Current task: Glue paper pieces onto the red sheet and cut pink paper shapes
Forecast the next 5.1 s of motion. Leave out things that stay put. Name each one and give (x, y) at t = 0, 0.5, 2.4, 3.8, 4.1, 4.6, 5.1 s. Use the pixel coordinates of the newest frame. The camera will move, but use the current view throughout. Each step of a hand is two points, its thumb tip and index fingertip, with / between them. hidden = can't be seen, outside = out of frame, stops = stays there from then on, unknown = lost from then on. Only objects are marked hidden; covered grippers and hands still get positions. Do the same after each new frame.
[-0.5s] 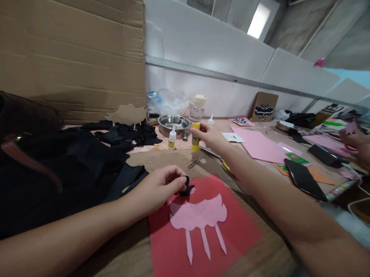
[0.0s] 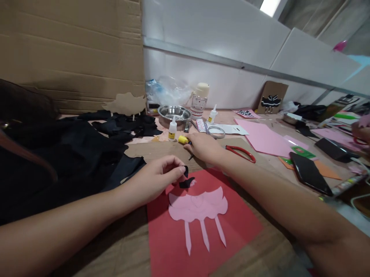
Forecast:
yellow glue stick: (190, 142) (187, 145) (207, 167) (212, 153) (208, 164) (206, 169) (204, 166)
pink paper cutout with three prongs: (199, 207) (199, 205) (192, 202) stops
left hand: (188, 168)/(183, 174) (204, 253)/(215, 258) (202, 233)/(208, 223) (202, 228)/(208, 224) (202, 225)/(204, 224) (200, 227)/(203, 225) (200, 229)/(203, 226)
right hand: (186, 146)/(186, 140) (178, 149)/(181, 146) (205, 173)/(200, 170) (211, 159)/(209, 151) (197, 171)/(206, 165) (196, 177)/(200, 169) (194, 177)/(200, 168)

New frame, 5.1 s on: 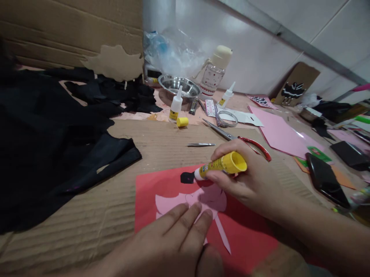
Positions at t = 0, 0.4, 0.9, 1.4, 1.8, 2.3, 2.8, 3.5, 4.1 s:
yellow glue stick: (220, 166) (224, 171) (226, 163) (219, 171) (231, 123) (208, 107) (206, 109) stops
small black cutout piece: hidden hidden hidden hidden hidden (206, 204) (200, 178) (195, 181) (199, 178)
pink paper cutout with three prongs: (193, 201) (194, 201) (194, 201) (193, 202) (196, 201) (199, 214) stops
left hand: (202, 250)/(205, 240) (204, 249)/(206, 241) (202, 243)/(206, 243) (196, 243)/(204, 246) (209, 258)/(212, 236) (213, 204)/(203, 209) (205, 179)/(195, 184) (196, 186)/(192, 190) (197, 184)/(192, 184)
right hand: (203, 178)/(212, 165) (203, 177)/(213, 167) (207, 169)/(218, 161) (204, 178)/(212, 168) (233, 128)/(240, 128) (203, 111)/(207, 101) (223, 106)/(224, 95) (198, 175)/(201, 181) (202, 176)/(206, 186)

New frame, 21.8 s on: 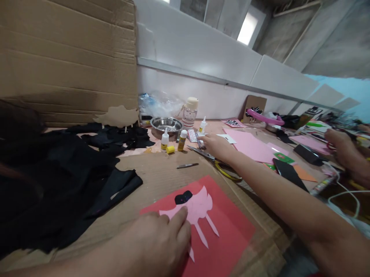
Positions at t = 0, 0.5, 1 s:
thin roll of tape: (203, 141) (198, 140) (194, 138)
left hand: (175, 241)/(183, 232) (170, 245)/(184, 233) (175, 252)/(186, 232)
right hand: (205, 145)/(199, 142) (195, 143)/(194, 139) (193, 144)/(194, 140)

